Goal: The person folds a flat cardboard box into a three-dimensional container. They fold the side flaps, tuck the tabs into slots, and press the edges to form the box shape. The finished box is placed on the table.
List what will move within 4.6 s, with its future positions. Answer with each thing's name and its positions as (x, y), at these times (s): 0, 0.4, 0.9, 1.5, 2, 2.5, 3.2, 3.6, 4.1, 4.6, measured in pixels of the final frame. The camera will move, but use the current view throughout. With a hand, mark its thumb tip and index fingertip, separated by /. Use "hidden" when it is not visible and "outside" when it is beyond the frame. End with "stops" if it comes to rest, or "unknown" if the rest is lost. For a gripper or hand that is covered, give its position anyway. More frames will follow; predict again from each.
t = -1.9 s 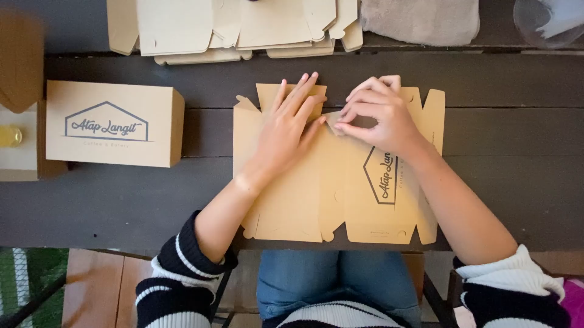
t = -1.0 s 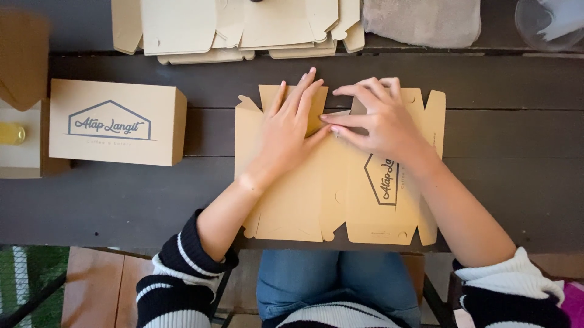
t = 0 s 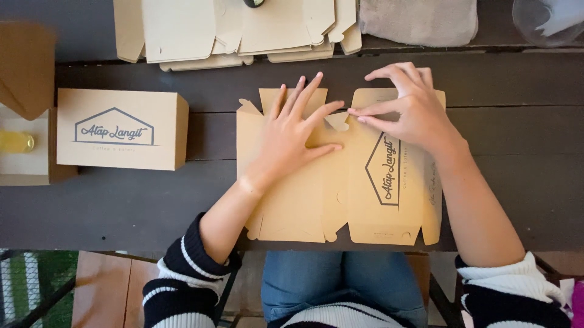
flat brown cardboard box blank with logo: (340, 169) (340, 169) (320, 169) (312, 169) (310, 173) (310, 173) (311, 172) (310, 173) (307, 170) (308, 169)
left hand: (342, 150)/(344, 103) (334, 120)/(333, 111) (311, 105)/(301, 109) (358, 155)/(335, 117) (358, 153)/(330, 117) (358, 156)/(337, 116) (354, 153)/(340, 117) (354, 153)/(351, 121) (359, 146)/(367, 116) (364, 147)/(377, 114)
right hand: (357, 119)/(358, 117) (381, 120)/(384, 91) (383, 133)/(391, 85) (375, 131)/(378, 96) (373, 133)/(373, 122) (358, 147)/(348, 126) (354, 158)/(351, 147) (366, 165)/(351, 142) (391, 164)/(378, 139) (410, 134)/(405, 116)

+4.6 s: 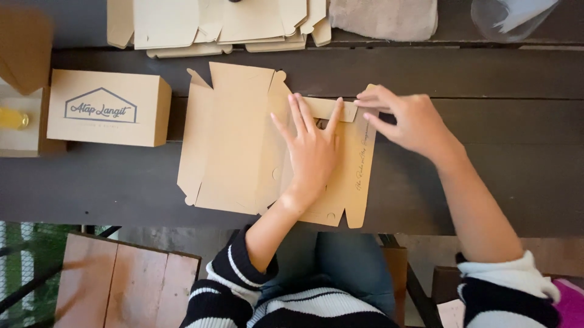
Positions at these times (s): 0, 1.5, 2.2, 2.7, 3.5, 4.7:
flat brown cardboard box blank with logo: (276, 149) (278, 147) (278, 147) (278, 148) (279, 150) (293, 100)
left hand: (332, 132)/(341, 99) (339, 126)/(350, 103) (340, 124)/(358, 103) (337, 123)/(352, 105) (338, 124)/(344, 110) (181, 131)/(174, 115)
right hand: (368, 116)/(363, 99) (373, 105)/(374, 96) (367, 114)/(370, 115) (360, 101)/(367, 97) (380, 109)/(386, 97) (440, 90)/(395, 88)

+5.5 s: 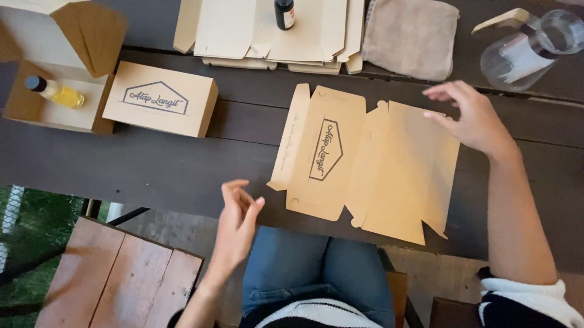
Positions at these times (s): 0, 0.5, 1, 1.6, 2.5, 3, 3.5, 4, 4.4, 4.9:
left hand: (259, 199)/(249, 186) (300, 116)/(298, 81) (306, 115)/(298, 74) (303, 93)/(299, 82) (295, 101)/(289, 96) (298, 119)/(288, 111) (289, 118)/(279, 104) (288, 117)/(278, 103) (286, 118)/(278, 103) (305, 127)/(306, 93)
right hand: (426, 115)/(426, 96) (312, 113)/(313, 93) (314, 113)/(312, 91) (312, 111)/(318, 76) (317, 107)/(315, 83) (315, 112)/(308, 112) (305, 115)/(295, 106) (300, 116)/(291, 107) (314, 110)/(307, 108) (353, 116)/(355, 91)

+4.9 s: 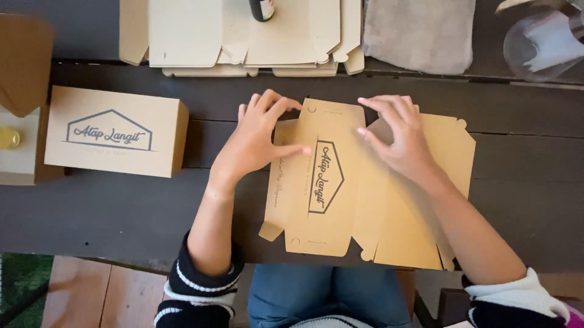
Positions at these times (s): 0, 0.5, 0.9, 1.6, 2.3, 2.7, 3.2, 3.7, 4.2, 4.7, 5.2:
left hand: (303, 154)/(300, 113) (295, 116)/(290, 101) (296, 115)/(291, 93) (297, 128)/(303, 101) (297, 136)/(299, 137) (301, 139)/(298, 139) (311, 143)/(308, 130) (306, 142)/(301, 132) (316, 150)/(303, 130) (312, 123)/(301, 126) (300, 108)/(291, 117)
right hand: (358, 133)/(360, 103) (358, 133)/(360, 105) (360, 135)/(366, 100) (356, 136)/(356, 110) (350, 150)/(352, 148) (347, 153)/(350, 154) (331, 169)/(321, 146) (355, 156)/(349, 150) (395, 136)/(388, 132) (384, 140)/(389, 110) (374, 143)/(384, 105)

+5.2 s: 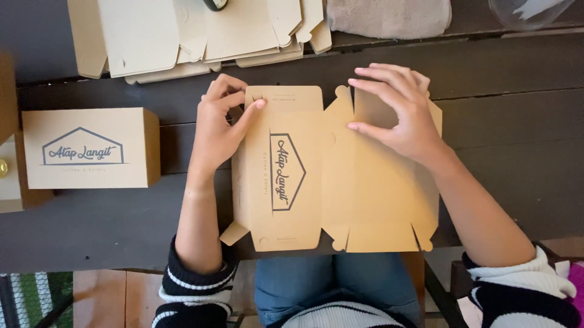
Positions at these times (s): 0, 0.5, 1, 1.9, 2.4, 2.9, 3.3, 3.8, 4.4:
flat brown cardboard box blank with logo: (334, 169) (332, 169) (333, 171) (329, 170) (329, 169) (329, 170) (328, 169) (313, 159) (311, 161)
left hand: (262, 101)/(256, 111) (260, 98)/(250, 105) (259, 97)/(239, 115) (263, 105)/(250, 111) (262, 106)/(248, 112) (263, 105)/(247, 111) (261, 103)/(244, 112) (243, 97)/(218, 104) (240, 97)/(218, 104)
right hand: (346, 127)/(350, 85) (344, 124)/(349, 79) (345, 120)/(342, 96) (331, 130)/(329, 126) (328, 131)/(320, 122) (343, 126)/(337, 126) (357, 123)/(351, 122) (377, 114)/(379, 64) (361, 133)/(359, 115)

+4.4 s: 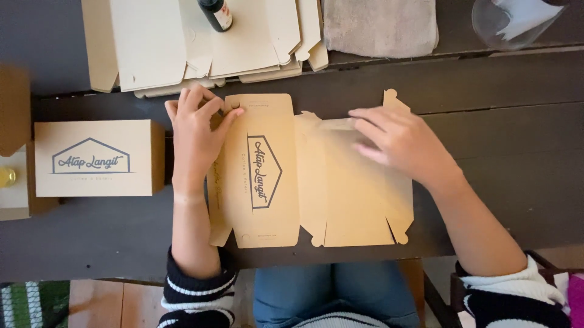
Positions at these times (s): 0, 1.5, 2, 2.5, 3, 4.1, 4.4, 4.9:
left hand: (243, 110)/(222, 116) (374, 159)/(338, 125) (376, 151)/(360, 119) (383, 153)/(384, 117) (383, 159)/(382, 117) (388, 157)/(392, 118) (390, 158)/(394, 119) (352, 140)/(378, 110)
right hand: (357, 145)/(356, 127) (360, 164)/(345, 125) (387, 162)/(377, 123) (404, 119)/(408, 87) (400, 114)/(404, 96) (389, 117)/(400, 111) (386, 112)/(399, 106) (431, 91)/(437, 93)

